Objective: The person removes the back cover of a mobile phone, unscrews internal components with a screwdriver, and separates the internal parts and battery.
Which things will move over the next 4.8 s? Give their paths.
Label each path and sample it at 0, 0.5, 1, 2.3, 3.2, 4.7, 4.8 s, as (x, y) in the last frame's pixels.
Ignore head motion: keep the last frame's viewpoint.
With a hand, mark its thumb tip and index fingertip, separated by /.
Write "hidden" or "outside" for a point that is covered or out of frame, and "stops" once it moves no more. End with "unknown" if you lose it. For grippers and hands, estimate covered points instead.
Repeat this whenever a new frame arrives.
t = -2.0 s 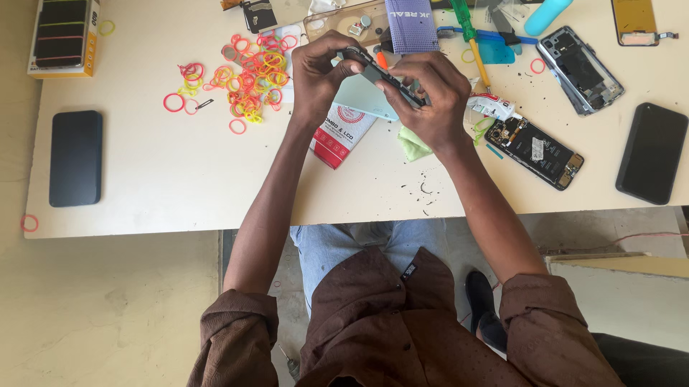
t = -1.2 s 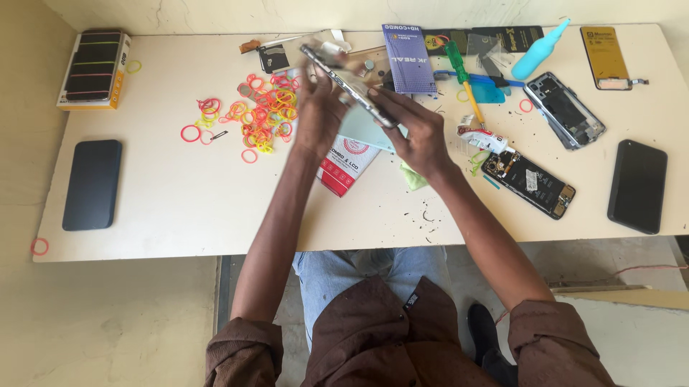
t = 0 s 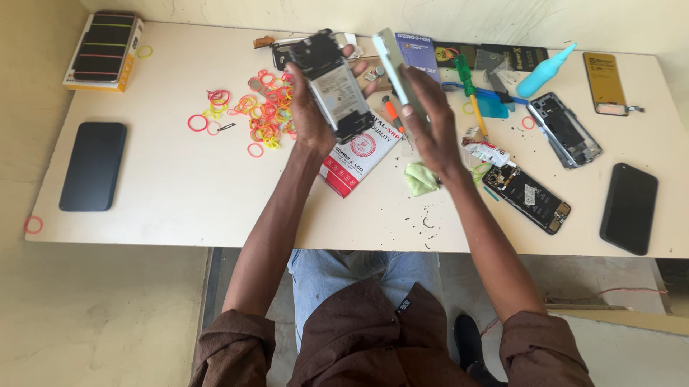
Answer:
smartphone body: (332, 86) (344, 102) (339, 99) (350, 108) (382, 113) (366, 106) (366, 105)
light blue phone back cover: (395, 75) (359, 88) (354, 93) (352, 106) (384, 103) (373, 101) (373, 100)
left hand: (286, 69)/(332, 43) (320, 79)/(356, 60) (315, 77)/(372, 65) (323, 77)/(366, 80) (371, 104)/(373, 91) (363, 108)/(354, 94) (361, 110)/(354, 96)
right hand: (406, 108)/(407, 69) (357, 126)/(355, 89) (345, 139)/(348, 98) (366, 130)/(362, 130) (392, 115)/(402, 103) (391, 120)/(403, 120) (389, 119)/(402, 116)

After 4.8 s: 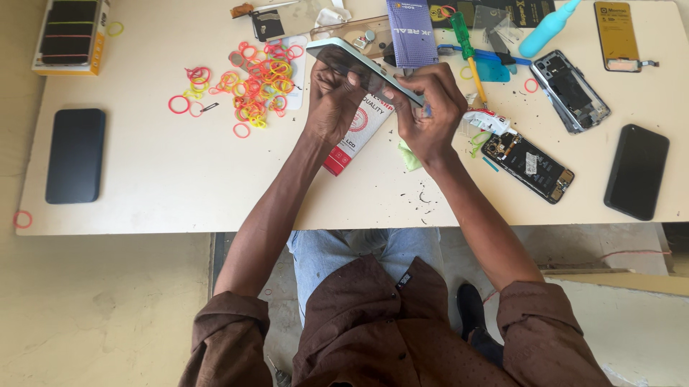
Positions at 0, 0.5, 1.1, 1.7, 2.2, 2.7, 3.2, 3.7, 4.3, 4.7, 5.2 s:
smartphone body: (362, 71) (368, 83) (355, 71) (382, 68) (393, 69) (383, 70) (389, 78) (388, 77) (383, 68) (383, 67) (381, 61)
light blue phone back cover: (368, 65) (375, 74) (359, 67) (385, 66) (393, 62) (383, 63) (389, 75) (389, 74) (388, 61) (385, 63) (381, 57)
left hand: (357, 76)/(349, 60) (365, 84)/(356, 69) (350, 77)/(343, 58) (373, 66)/(345, 17) (391, 79)/(386, 60) (383, 76)/(381, 65) (386, 85)/(389, 79) (388, 83)/(392, 77) (376, 60)/(364, 55) (375, 63)/(375, 53) (335, 47)/(332, 37)
right hand: (387, 86)/(401, 82) (380, 86)/(391, 76) (376, 96)/(398, 72) (411, 82)/(422, 75) (411, 76)/(427, 59) (396, 84)/(421, 58) (394, 87)/(415, 72) (408, 79)/(420, 73) (399, 80)/(414, 69) (402, 82)/(411, 70) (421, 73)/(429, 60)

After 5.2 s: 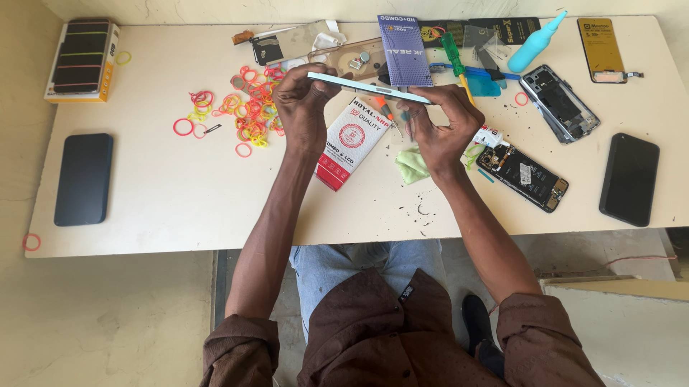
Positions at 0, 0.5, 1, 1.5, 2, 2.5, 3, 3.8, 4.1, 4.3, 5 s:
smartphone body: (369, 90) (376, 120) (295, 59) (304, 69) (301, 70) (302, 71) (312, 70) (331, 76) stops
light blue phone back cover: (369, 87) (376, 120) (295, 59) (304, 69) (301, 70) (302, 71) (312, 70) (333, 75) stops
left hand: (325, 79)/(322, 70) (368, 129)/(386, 104) (305, 75)/(277, 47) (317, 91)/(284, 62) (315, 89)/(285, 60) (313, 89)/(288, 62) (323, 101)/(296, 54) (301, 81)/(323, 57) (295, 81)/(321, 60) (295, 82)/(321, 60) (302, 83)/(336, 66)
right hand: (408, 100)/(415, 89) (411, 99)/(413, 98) (398, 121)/(381, 114) (377, 61)/(357, 55) (366, 63)/(360, 58) (365, 61)/(360, 59) (357, 66)/(358, 63) (341, 110)/(333, 103) (340, 111)/(332, 103) (342, 112)/(333, 103) (347, 116)/(334, 107)

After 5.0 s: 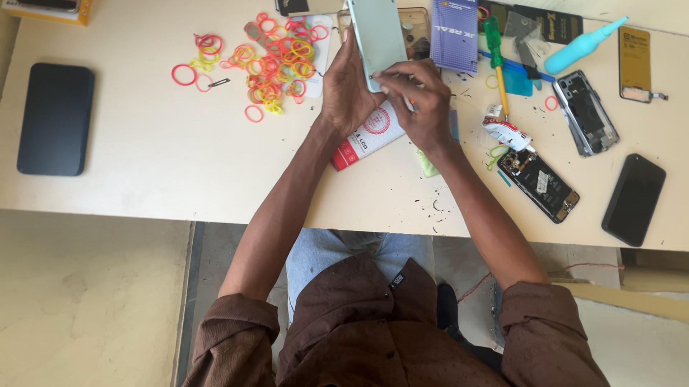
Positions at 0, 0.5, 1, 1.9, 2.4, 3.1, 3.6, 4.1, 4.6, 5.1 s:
smartphone body: (377, 37) (362, 32) (369, 32) (371, 33) (386, 27) (384, 32) stops
light blue phone back cover: (379, 37) (365, 33) (372, 32) (372, 33) (386, 27) (386, 32) stops
green and yellow screwdriver: (496, 62) (496, 62) (496, 62) (496, 62) (525, 33) (495, 30) (489, 50) (477, 67) (464, 78) (473, 68)
left hand: (343, 37)/(382, 23) (343, 45)/(341, 12) (374, 61)/(350, 6) (360, 47)/(348, 10) (399, 81)/(375, 15) (398, 79)/(374, 23) (392, 79)/(371, 25) (388, 80)/(364, 25) (388, 82)/(369, 25) (384, 86)/(371, 24)
right hand: (385, 87)/(376, 74) (375, 90)/(371, 75) (378, 85)/(383, 84) (422, 61)/(425, 59) (518, 50)/(518, 51) (434, 55)/(464, 28) (426, 61)/(449, 48) (413, 70)/(441, 56) (398, 74)/(416, 68) (401, 68)/(410, 69)

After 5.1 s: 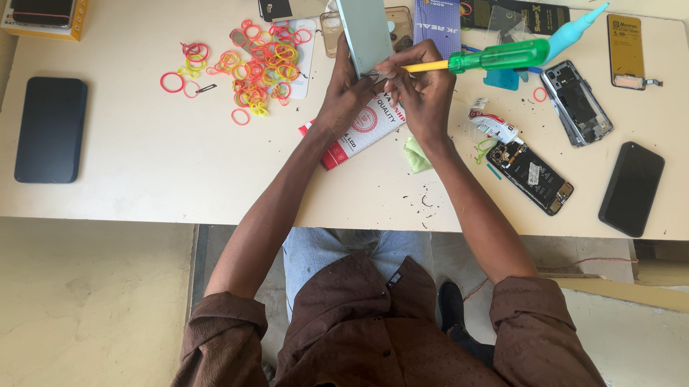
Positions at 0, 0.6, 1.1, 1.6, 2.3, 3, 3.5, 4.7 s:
green and yellow screwdriver: (454, 63) (449, 70) (447, 87) (455, 86) (452, 78) (456, 52) (435, 69) (461, 84)
right hand: (384, 66)/(393, 67) (383, 72)/(388, 69) (374, 79)/(390, 76) (380, 78)/(382, 77) (380, 76)/(387, 71) (390, 65)/(385, 62) (375, 76)/(382, 69) (392, 78)/(387, 70)

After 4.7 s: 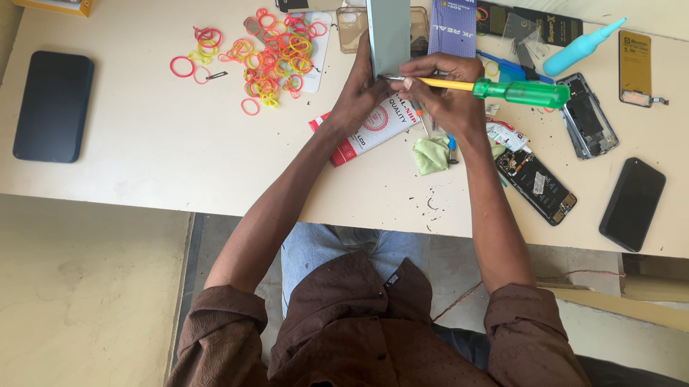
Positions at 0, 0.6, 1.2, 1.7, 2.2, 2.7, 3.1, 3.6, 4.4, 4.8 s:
smartphone body: (388, 35) (387, 33) (384, 28) (339, 27) (314, 2) (335, 15) (372, 22) (380, 25) (390, 43) (374, 69)
light blue phone back cover: (391, 35) (391, 33) (386, 28) (339, 27) (314, 2) (335, 15) (372, 22) (380, 25) (390, 43) (374, 69)
green and yellow screwdriver: (479, 88) (473, 85) (484, 66) (477, 19) (388, 11) (400, 14) (414, 38) (419, 36) (438, 26) (430, 23)
left hand: (386, 86)/(377, 24) (379, 89)/(374, 23) (388, 80)/(372, 27) (352, 40)/(312, 10) (303, 19)/outside (304, 21)/(352, 4) (339, 26)/(378, 22) (348, 26)/(390, 28) (376, 45)/(388, 27) (347, 30)/(402, 37)
right hand: (408, 78)/(403, 70) (398, 75)/(399, 74) (415, 58)/(411, 61) (462, 38)/(462, 33) (399, 31)/(403, 18) (399, 34)/(405, 33) (408, 51)/(410, 51) (413, 51)/(415, 49) (427, 50)/(426, 44) (419, 49)/(417, 49)

